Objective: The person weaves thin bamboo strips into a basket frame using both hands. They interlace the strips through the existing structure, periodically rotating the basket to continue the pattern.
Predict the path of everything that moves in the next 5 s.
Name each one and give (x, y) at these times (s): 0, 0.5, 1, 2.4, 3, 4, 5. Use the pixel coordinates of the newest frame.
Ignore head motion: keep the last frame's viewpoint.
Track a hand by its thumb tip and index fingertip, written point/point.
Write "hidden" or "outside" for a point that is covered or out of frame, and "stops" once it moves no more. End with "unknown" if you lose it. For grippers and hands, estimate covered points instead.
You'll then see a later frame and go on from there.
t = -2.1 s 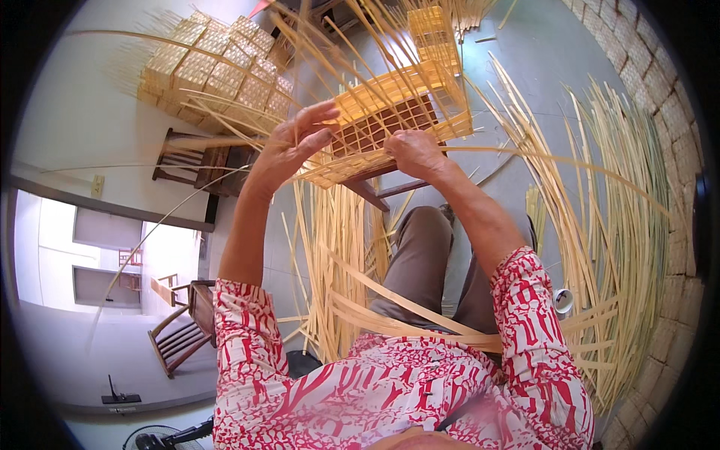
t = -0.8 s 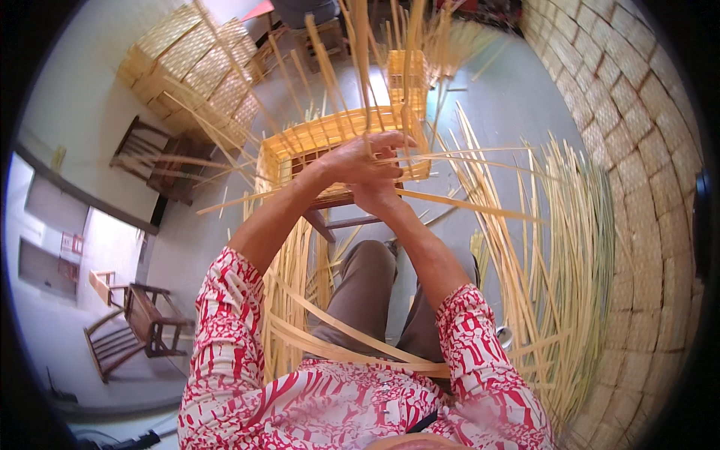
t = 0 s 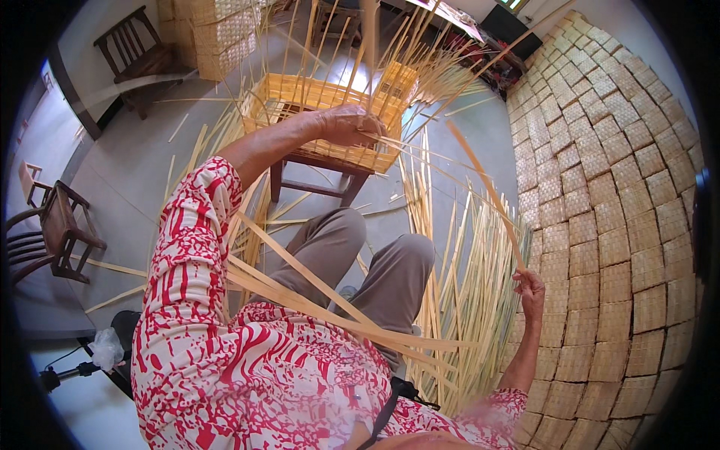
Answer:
partly woven bamboo basket: (326, 118) (322, 115) (315, 112) (324, 126) (337, 129) (340, 128) (326, 114)
long thin bamboo weaving strip: (493, 197) (432, 182) (416, 183) (402, 159) (411, 163) (447, 195) (406, 162)
left hand: (374, 144)/(383, 141) (359, 157)/(380, 153) (360, 172)/(381, 169) (251, 100)/(252, 95) (257, 109)/(257, 101) (306, 129)/(318, 119) (314, 140)/(317, 130)
right hand: (521, 274)/(516, 269) (497, 225)/(490, 219) (449, 161)/(440, 148) (419, 166)/(412, 163) (419, 169)/(416, 161) (408, 167)/(404, 167) (404, 165)/(403, 165)

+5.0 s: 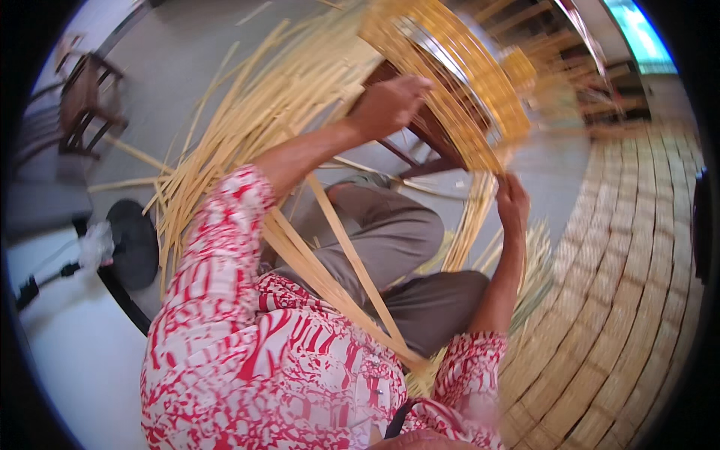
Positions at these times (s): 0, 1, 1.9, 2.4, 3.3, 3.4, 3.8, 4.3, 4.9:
partly woven bamboo basket: (448, 79) (451, 104) (452, 123) (468, 110) (461, 81) (466, 83) (481, 83) (476, 84) (477, 79)
long thin bamboo weaving strip: (503, 174) (517, 214) (524, 203) (538, 198) (504, 203) (506, 208) (495, 258) (489, 256) (505, 209)
left hand: (424, 102)/(434, 93) (455, 148)/(458, 145) (443, 166)/(446, 162) (445, 156)/(447, 144) (445, 141)/(440, 132) (443, 141)/(439, 131) (449, 140)/(447, 130) (446, 133)/(448, 127) (454, 129)/(447, 120)
right hand: (500, 177)/(498, 175) (467, 162)/(463, 157) (457, 167)/(465, 168) (464, 151)/(476, 155) (520, 154)/(510, 154) (514, 148)/(501, 137) (477, 158)/(476, 141) (516, 138)/(506, 133) (542, 140)/(533, 137)

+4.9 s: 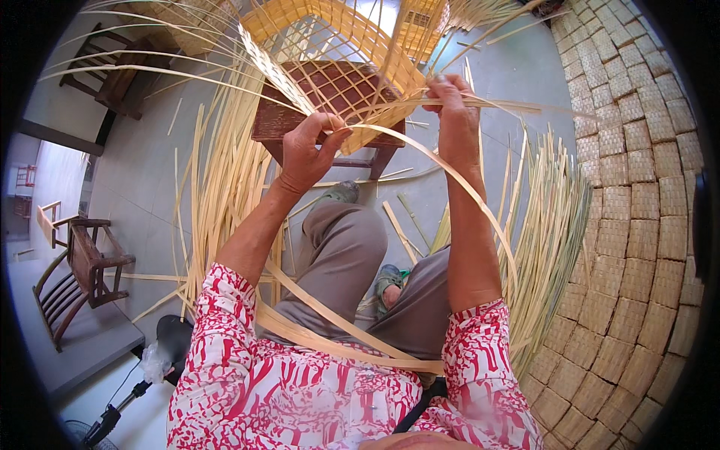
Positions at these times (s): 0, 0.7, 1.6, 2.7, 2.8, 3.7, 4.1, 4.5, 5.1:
partly woven bamboo basket: (332, 73) (336, 70) (340, 83) (335, 103) (335, 106) (320, 98) (365, 108) (371, 96) (356, 100)
long thin bamboo weaving strip: (450, 171) (465, 103) (483, 99) (463, 138) (460, 148) (390, 133) (459, 167) (407, 151) (467, 186)
left hand: (348, 130)/(336, 128) (353, 123)/(345, 123) (340, 138)/(331, 138) (299, 139)/(294, 140) (296, 140)/(291, 140) (291, 127)/(265, 107) (296, 102)/(289, 83) (315, 99)/(301, 78) (357, 160)/(360, 141)
right hand: (441, 77)/(430, 81) (468, 105)/(455, 100) (416, 98)/(415, 78) (415, 130)/(418, 124) (412, 134)/(412, 130) (391, 140)/(388, 135) (388, 158)/(388, 155) (402, 157)/(402, 159) (399, 149)/(401, 148)

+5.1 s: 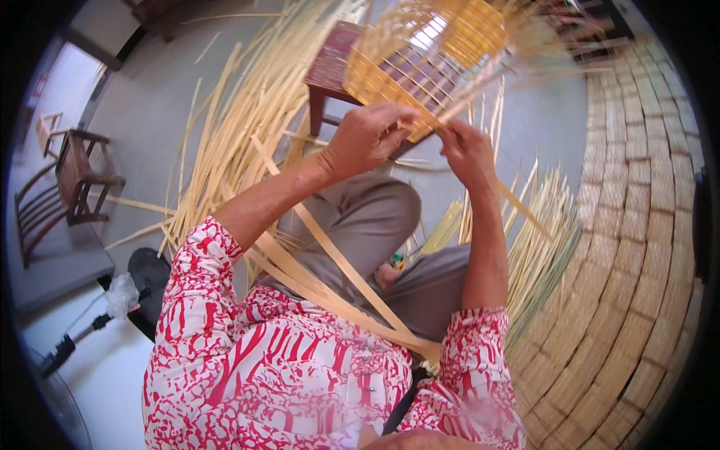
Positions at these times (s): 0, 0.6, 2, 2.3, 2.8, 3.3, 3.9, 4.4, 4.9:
partly woven bamboo basket: (419, 70) (408, 81) (396, 115) (411, 98) (425, 64) (436, 48) (434, 47) (431, 52) (441, 57)
long thin bamboo weaving strip: (501, 189) (498, 174) (412, 155) (421, 132) (472, 113) (471, 179) (464, 255) (552, 110) (519, 100)
left hand: (403, 128)/(414, 110) (424, 117)/(429, 111) (393, 155)/(400, 145) (399, 135)/(398, 128) (379, 108)/(377, 102) (390, 116)/(388, 106) (393, 111)/(393, 100) (388, 97)/(384, 94) (388, 108)/(384, 101)
right hand: (442, 132)/(443, 132) (439, 128)/(436, 122) (414, 155)/(436, 155) (420, 134)/(437, 133) (445, 114)/(436, 106) (449, 106)/(430, 81) (455, 92)/(454, 77) (490, 106)/(472, 101) (483, 99)/(461, 95)

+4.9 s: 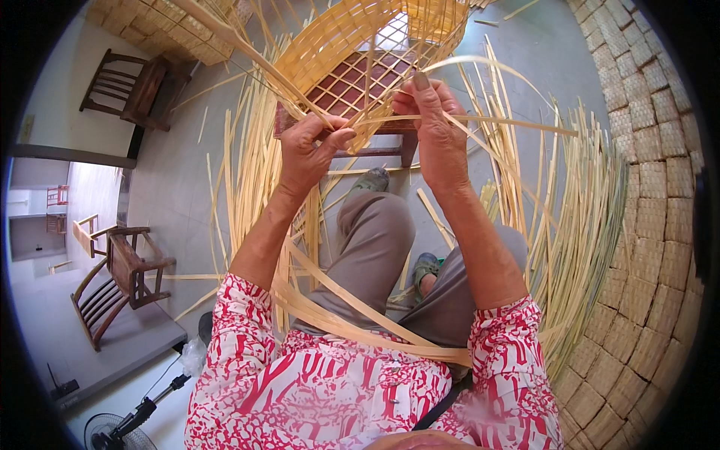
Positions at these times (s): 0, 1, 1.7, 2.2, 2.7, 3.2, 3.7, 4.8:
partly woven bamboo basket: (369, 62) (365, 67) (356, 73) (366, 70) (364, 76) (350, 74) (358, 72) (371, 53)
long thin bamboo weaving strip: (467, 60) (444, 81) (402, 73) (467, 69) (472, 85) (438, 86) (459, 92) (485, 144)
left hand: (351, 131)/(347, 125) (326, 128)/(321, 127) (329, 115)/(325, 118) (308, 124)/(304, 129) (312, 125)/(308, 123) (287, 112)/(252, 102) (293, 105)/(260, 92) (375, 94)/(370, 91)
right hand: (421, 81)/(405, 87) (375, 99)/(377, 95) (374, 93)/(377, 91) (415, 69)/(409, 73) (413, 72)/(410, 78) (401, 75)/(402, 83) (408, 73)/(409, 79) (421, 84)/(414, 84)

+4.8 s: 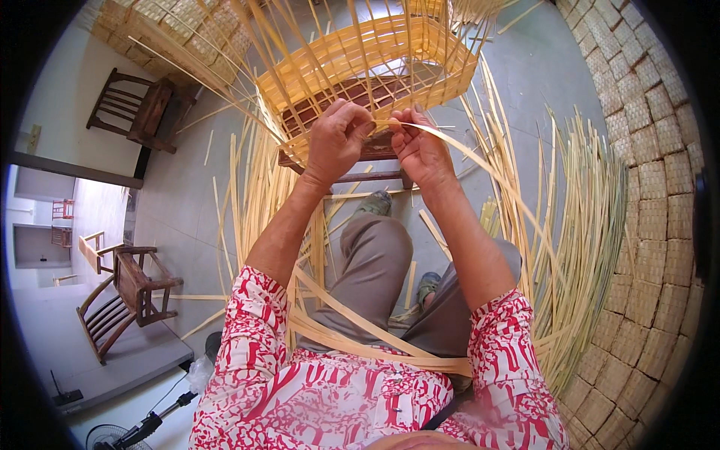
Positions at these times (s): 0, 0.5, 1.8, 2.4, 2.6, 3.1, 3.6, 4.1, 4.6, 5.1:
partly woven bamboo basket: (366, 81) (366, 78) (366, 82) (370, 105) (371, 106) (367, 100) (372, 94) (368, 96) (372, 92) (350, 102)
long thin bamboo weaving strip: (478, 163) (463, 216) (403, 107) (506, 145) (503, 144) (485, 141) (474, 180) (476, 233) (480, 124) (495, 137)
left hand: (371, 121)/(366, 118) (371, 128)/(366, 122) (377, 113)/(373, 111) (353, 134)/(351, 130) (353, 135)/(349, 123) (390, 137)/(398, 124) (396, 131)/(396, 125) (401, 125)/(397, 120) (398, 117)/(400, 111) (346, 138)/(354, 123)
right hand: (415, 109)/(408, 108) (375, 110)/(373, 92) (394, 114)/(391, 108) (447, 122)/(444, 122) (448, 121)/(445, 122) (445, 127)/(448, 123) (421, 112)/(412, 97) (433, 113)/(427, 111) (424, 125)/(423, 117) (439, 123)/(434, 125)

